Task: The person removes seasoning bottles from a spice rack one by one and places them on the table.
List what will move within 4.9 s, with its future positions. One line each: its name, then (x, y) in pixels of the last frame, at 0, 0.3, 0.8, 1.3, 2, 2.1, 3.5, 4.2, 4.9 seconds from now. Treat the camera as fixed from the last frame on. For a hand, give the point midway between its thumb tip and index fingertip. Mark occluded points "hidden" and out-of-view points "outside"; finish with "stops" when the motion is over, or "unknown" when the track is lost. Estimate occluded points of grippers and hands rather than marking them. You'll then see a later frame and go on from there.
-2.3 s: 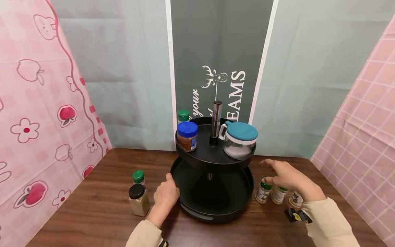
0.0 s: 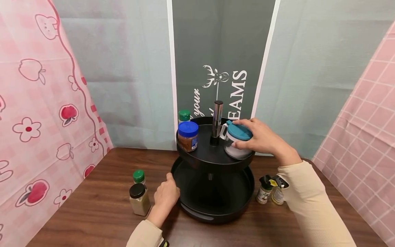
clear seasoning pot with teal lid: (239, 140) (238, 140) (242, 135) (242, 134) (248, 132) (249, 132) (283, 150) (287, 178) (292, 195)
right hand: (238, 133) (238, 132) (243, 127) (242, 126) (248, 124) (249, 124) (286, 143) (291, 169) (298, 191)

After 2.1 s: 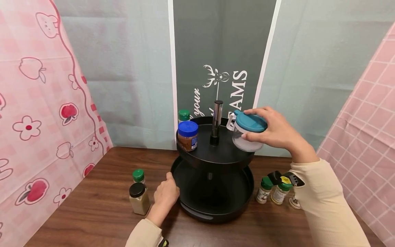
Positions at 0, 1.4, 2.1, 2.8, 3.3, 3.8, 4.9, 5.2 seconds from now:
clear seasoning pot with teal lid: (249, 132) (283, 150) (286, 177) (291, 194) (296, 206) (299, 214) (301, 222) (301, 223)
right hand: (249, 124) (286, 143) (290, 169) (298, 191) (303, 203) (307, 212) (309, 218) (310, 219)

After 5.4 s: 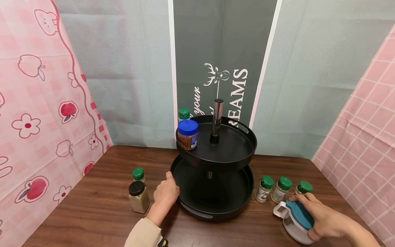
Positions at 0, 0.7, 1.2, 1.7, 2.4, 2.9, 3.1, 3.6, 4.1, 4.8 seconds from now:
right hand: (309, 219) (298, 211) (287, 201) (272, 197) (257, 196) (255, 192) (255, 191) stops

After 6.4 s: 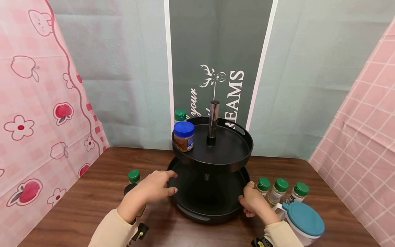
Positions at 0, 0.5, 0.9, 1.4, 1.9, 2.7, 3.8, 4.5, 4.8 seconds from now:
brown jar with blue lid: (183, 137) (183, 137) (183, 137) (183, 137) (184, 137) (186, 137) (181, 126) (174, 127) (169, 128)
left hand: (181, 185) (175, 172) (172, 158) (174, 139) (186, 129) (199, 130) (192, 117) (185, 118) (179, 119)

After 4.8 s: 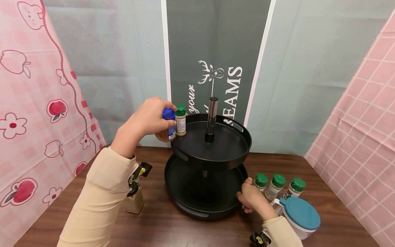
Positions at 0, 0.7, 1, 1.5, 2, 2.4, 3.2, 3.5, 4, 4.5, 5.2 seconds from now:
brown jar with blue lid: (167, 126) (155, 133) (154, 143) (156, 155) (155, 167) (155, 175) (156, 185) stops
left hand: (178, 116) (165, 125) (165, 138) (165, 153) (163, 166) (163, 174) (165, 184) (164, 186) (165, 186) (167, 180) (167, 163)

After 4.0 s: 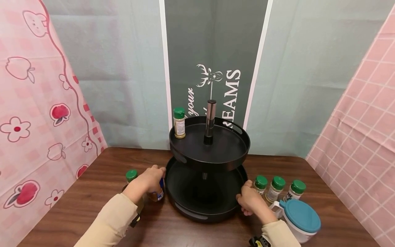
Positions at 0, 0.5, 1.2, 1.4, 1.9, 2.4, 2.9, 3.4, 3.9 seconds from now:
left hand: (164, 188) (166, 182) (166, 165) (165, 158) (166, 140) (170, 129) (177, 119) (184, 118) (183, 118)

